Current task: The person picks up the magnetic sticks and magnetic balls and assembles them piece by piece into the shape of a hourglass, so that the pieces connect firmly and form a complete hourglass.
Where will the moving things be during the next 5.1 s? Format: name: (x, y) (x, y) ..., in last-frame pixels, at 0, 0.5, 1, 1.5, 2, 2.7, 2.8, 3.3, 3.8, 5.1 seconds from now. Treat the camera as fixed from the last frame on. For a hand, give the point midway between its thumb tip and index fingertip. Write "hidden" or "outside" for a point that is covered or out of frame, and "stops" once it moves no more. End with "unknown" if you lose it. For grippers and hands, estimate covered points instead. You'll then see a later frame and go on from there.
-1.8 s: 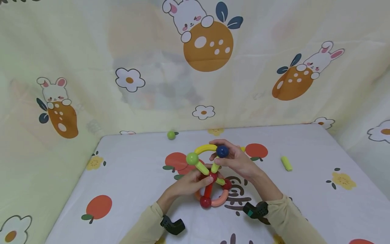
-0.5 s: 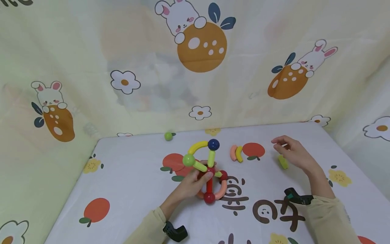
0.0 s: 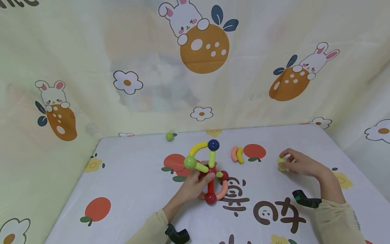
short light green magnetic stick: (282, 164) (280, 163) (280, 158) (261, 149) (247, 152) (225, 162) (222, 163) (217, 163) stops
left hand: (221, 167) (220, 166) (221, 165) (219, 164) (219, 165) (218, 165) (219, 166) (219, 166) (219, 166) (214, 161)
right hand: (283, 160) (280, 162) (281, 153) (263, 146) (249, 151) (228, 162) (226, 163) (221, 163) (220, 162) (212, 163)

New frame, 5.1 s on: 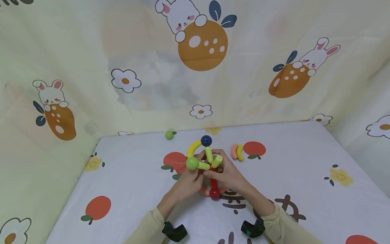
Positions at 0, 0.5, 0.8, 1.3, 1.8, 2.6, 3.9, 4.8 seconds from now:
light green magnetic ball: (169, 135) (169, 135) (169, 135) (170, 136) (171, 137) (180, 132) (218, 153) (219, 155)
left hand: (213, 160) (211, 159) (206, 157) (181, 136) (180, 136) (189, 130) (225, 153) (173, 139)

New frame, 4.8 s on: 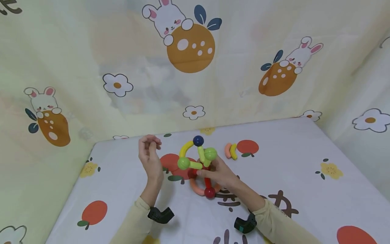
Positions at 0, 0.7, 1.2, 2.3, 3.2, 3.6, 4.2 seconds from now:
yellow curved magnetic stick: (233, 151) (233, 151) (233, 151) hidden (236, 150) (238, 145) (223, 140)
left hand: (166, 140) (206, 159) (205, 159) (207, 159) stops
right hand: (205, 163) (208, 159) (216, 161) (230, 149) (243, 153) (243, 142) (229, 137)

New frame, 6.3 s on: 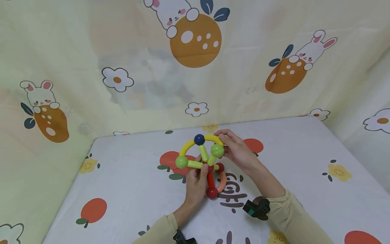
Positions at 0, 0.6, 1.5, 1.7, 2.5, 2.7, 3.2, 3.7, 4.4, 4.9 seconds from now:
light green magnetic ball: (218, 151) (219, 152) (228, 152) (228, 151) (223, 153) stops
right hand: (222, 134) (221, 135) (225, 137) (226, 136) (224, 138) (223, 138) (229, 137) (237, 154) (237, 150) (238, 146)

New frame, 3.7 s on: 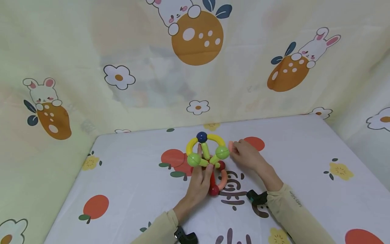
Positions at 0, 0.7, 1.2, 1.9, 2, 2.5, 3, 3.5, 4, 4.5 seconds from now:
pink curved magnetic stick: (231, 146) (233, 148) (235, 144) (238, 133) (237, 131) (231, 139) (219, 156) (214, 162) stops
right hand: (239, 153) (238, 148) (239, 144) (242, 133) (242, 132) (237, 142) (227, 157) (222, 163) (225, 157) (230, 149)

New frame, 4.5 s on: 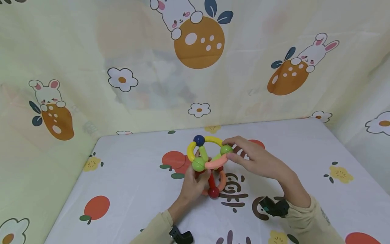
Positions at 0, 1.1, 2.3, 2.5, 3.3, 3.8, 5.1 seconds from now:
magnetic stick and ball structure: (210, 165) (208, 166) (207, 158) stops
short light green magnetic stick: hidden (215, 158) (212, 147) (212, 147) (208, 145) stops
light green magnetic ball: (226, 150) (224, 151) (215, 134) (215, 133) (209, 132) stops
yellow curved magnetic stick: (214, 140) (213, 140) (199, 134) (199, 134) (193, 135) (194, 135) (195, 133)
pink curved magnetic stick: (217, 163) (216, 164) (224, 145) (224, 144) (219, 142) (220, 140) (221, 135)
left hand: (214, 160) (216, 166) (216, 158) (216, 157) (214, 155) (214, 153) (210, 151)
right hand: (231, 151) (231, 149) (236, 144) (234, 144) (225, 142) (226, 139) (228, 135)

